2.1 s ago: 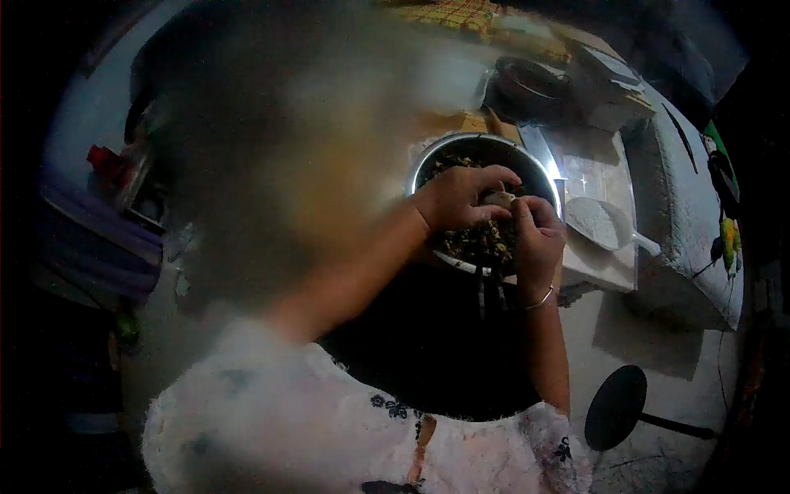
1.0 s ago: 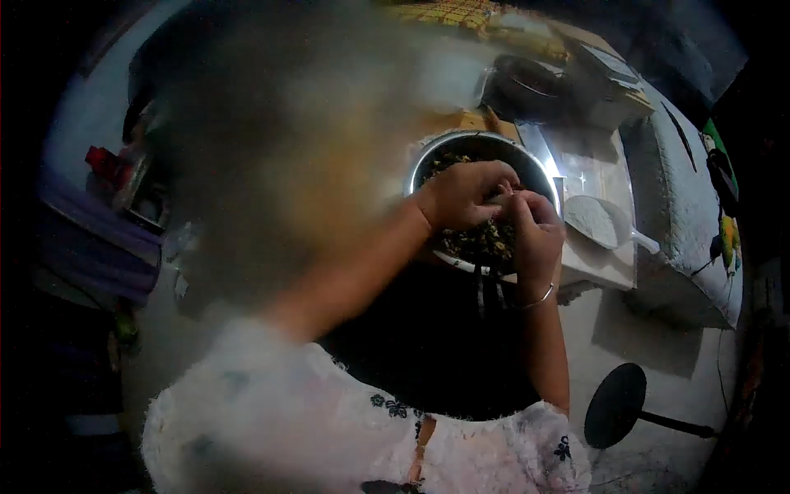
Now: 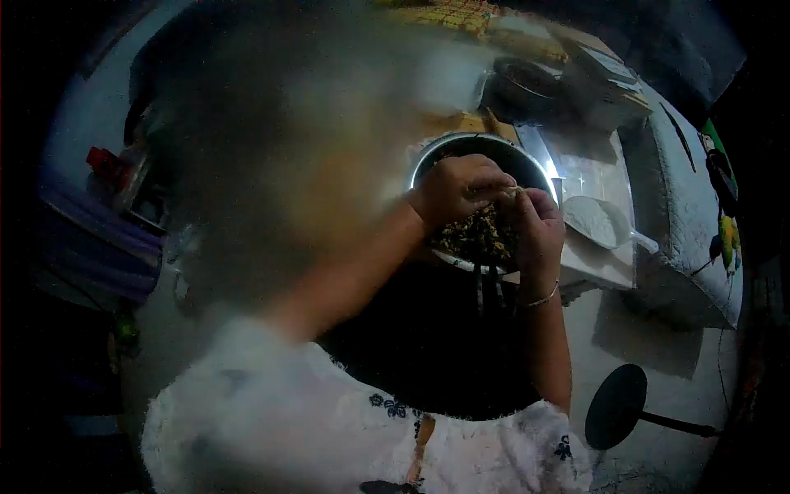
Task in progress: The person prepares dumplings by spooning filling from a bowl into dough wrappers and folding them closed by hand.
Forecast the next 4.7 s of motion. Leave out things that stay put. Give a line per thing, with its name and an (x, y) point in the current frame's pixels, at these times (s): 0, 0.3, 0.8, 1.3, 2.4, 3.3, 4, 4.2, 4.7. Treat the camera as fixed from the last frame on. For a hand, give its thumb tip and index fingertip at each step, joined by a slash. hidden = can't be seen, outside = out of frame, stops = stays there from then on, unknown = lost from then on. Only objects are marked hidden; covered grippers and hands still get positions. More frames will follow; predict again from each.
left hand: (503, 193)/(509, 184) (502, 196)/(508, 185) (501, 198)/(501, 190) (502, 194)/(503, 190) (501, 223)/(500, 210) (501, 231)/(491, 218) (501, 204)/(503, 191) (496, 187)/(498, 185) (493, 190)/(498, 190)
right hand: (521, 194)/(517, 193) (520, 191)/(516, 183) (521, 195)/(515, 192) (517, 196)/(512, 190) (510, 204)/(508, 200) (510, 204)/(504, 203) (514, 195)/(498, 183) (509, 195)/(495, 185) (512, 192)/(504, 182)

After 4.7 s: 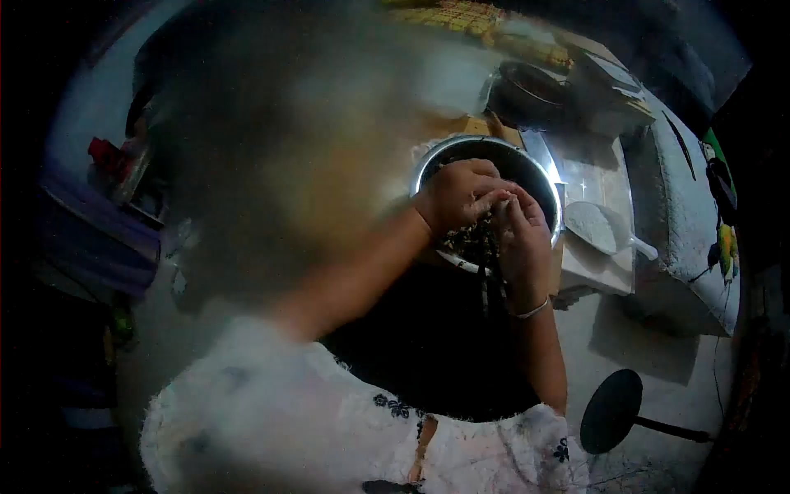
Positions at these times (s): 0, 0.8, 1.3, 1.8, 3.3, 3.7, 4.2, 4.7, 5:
pale folded dumpling: (505, 201) (508, 205) (507, 210) (494, 203) (488, 206) (435, 143) (336, 155) (346, 138) hidden
left hand: (500, 192)/(504, 192) (503, 202)/(509, 198) (502, 207)/(511, 204) (487, 217)/(510, 182) (486, 214)/(500, 204) (437, 148)/(452, 131) (322, 157)/(325, 151) (341, 139)/(349, 127) (379, 172)/(379, 159)
right hand: (518, 195)/(510, 185) (504, 209)/(525, 184) (500, 209)/(523, 180) (503, 202)/(504, 196) (493, 213)/(500, 215) (494, 216)/(499, 212) (497, 231)/(496, 226) (497, 226)/(496, 220) (506, 232)/(504, 229)

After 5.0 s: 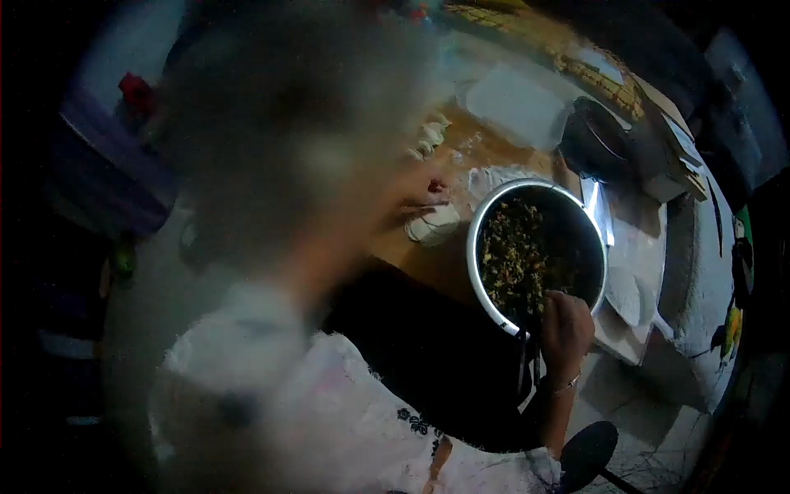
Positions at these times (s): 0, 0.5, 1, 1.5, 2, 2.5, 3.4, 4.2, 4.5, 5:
round dough dumpling wrapper: (441, 215) (447, 215) (471, 230) (505, 253) (507, 246) (505, 239) (538, 237) (521, 241) stops
pair of dark chopsticks: (528, 356) (528, 356) (530, 357) (602, 312) (589, 293) (601, 301) (533, 302) (541, 335) (557, 348) (520, 335)
left hand: (442, 203)/(443, 188) (439, 220)/(432, 204) (436, 185)/(437, 166) (513, 232)/(513, 225) (506, 226)/(508, 218) (504, 217)/(509, 213) (525, 228)/(536, 218) (512, 227)/(532, 216) (510, 228)/(532, 218) (518, 229)/(535, 225)
right hand: (555, 303)/(555, 300) (552, 302)/(554, 296) (522, 349)/(520, 328) (587, 291)/(585, 288) (577, 272)/(565, 276) (599, 279)/(582, 282) (522, 303)/(532, 294) (534, 309)/(538, 304) (544, 313)/(547, 309) (531, 326)/(526, 306)

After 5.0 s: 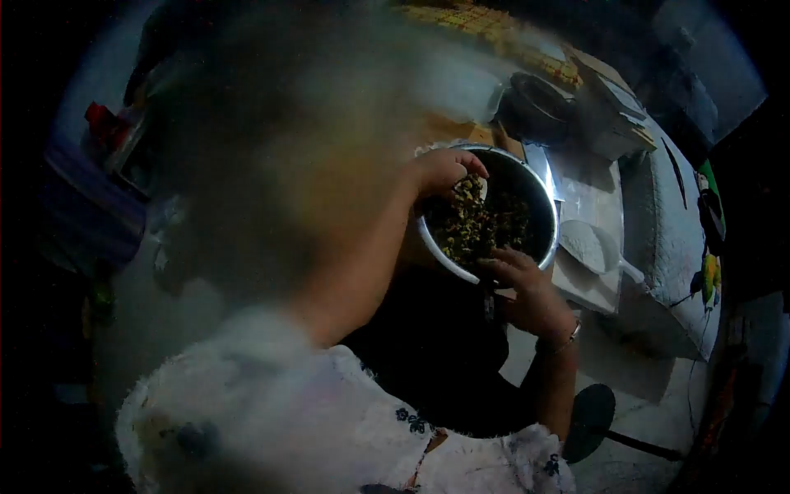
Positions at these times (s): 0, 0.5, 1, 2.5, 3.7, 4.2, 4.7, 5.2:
round dough dumpling wrapper: (473, 188) (495, 209) (499, 209) (510, 205) (508, 203) (509, 205) (507, 210) (509, 214)
left hand: (469, 183)/(485, 178) (482, 196)/(506, 200) (500, 191)/(502, 188) (496, 228)/(499, 215) (501, 212)/(502, 206) (505, 211)/(505, 208) (506, 202)/(510, 194) (506, 208)/(510, 205)
right hand: (500, 281)/(489, 258) (533, 189)/(485, 179) (538, 198)/(494, 186) (535, 196)/(503, 183) (518, 200)/(508, 185) (516, 201)/(503, 187) (506, 212)/(502, 191) (512, 219)/(517, 187)

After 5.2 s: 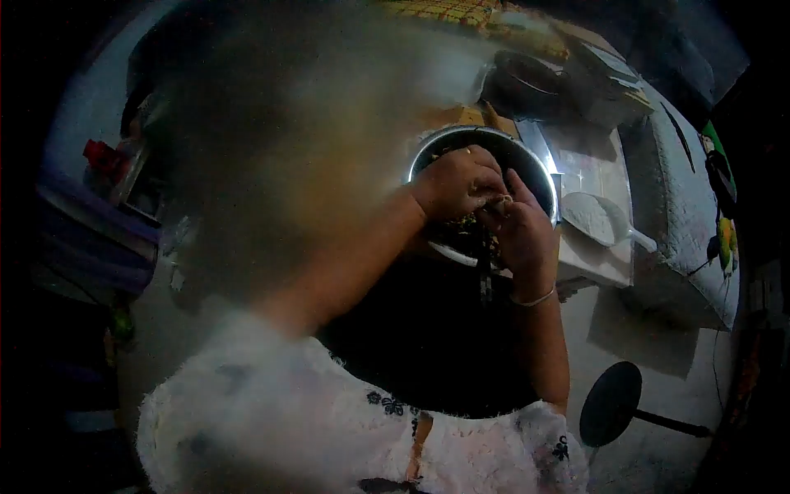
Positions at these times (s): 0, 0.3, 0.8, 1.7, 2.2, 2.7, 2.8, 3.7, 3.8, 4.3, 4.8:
left hand: (496, 198)/(500, 193) (495, 196)/(498, 193) (493, 196)/(496, 191) (485, 206)/(500, 187) (492, 211)/(504, 194) (502, 205)/(506, 195) (503, 205)/(506, 195) (499, 211)/(505, 200) stops
right hand: (505, 207)/(508, 174) (505, 213)/(511, 175) (495, 215)/(510, 176) (505, 209)/(512, 191) (507, 207)/(511, 198) (512, 209)/(521, 200) (512, 209)/(520, 201) (511, 209)/(512, 201) (509, 210)/(507, 204) (518, 208)/(518, 201) (521, 208)/(518, 203)

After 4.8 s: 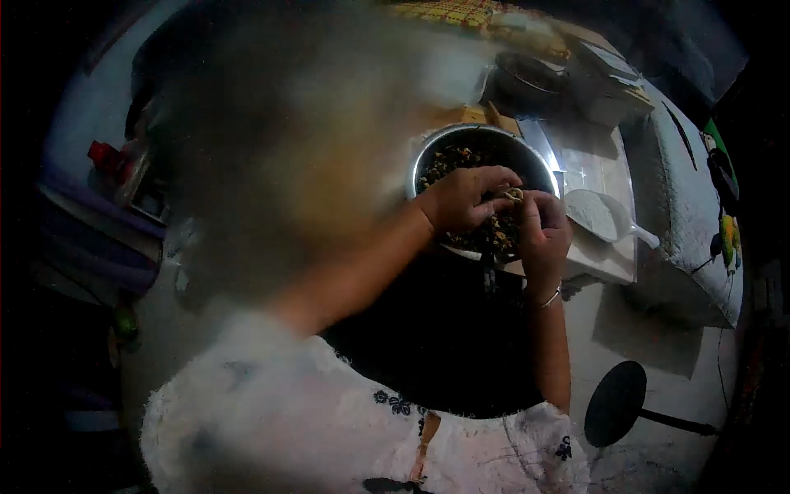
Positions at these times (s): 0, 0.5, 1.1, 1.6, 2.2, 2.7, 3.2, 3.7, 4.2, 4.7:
right hand: (527, 199)/(525, 195) (550, 196)/(547, 201) (520, 198)/(519, 192) (525, 200)/(523, 197) (521, 200)/(520, 192) (517, 201)/(520, 189) (518, 202)/(519, 193) (517, 200)/(519, 193) (521, 200)/(519, 199) (519, 200)/(523, 193)

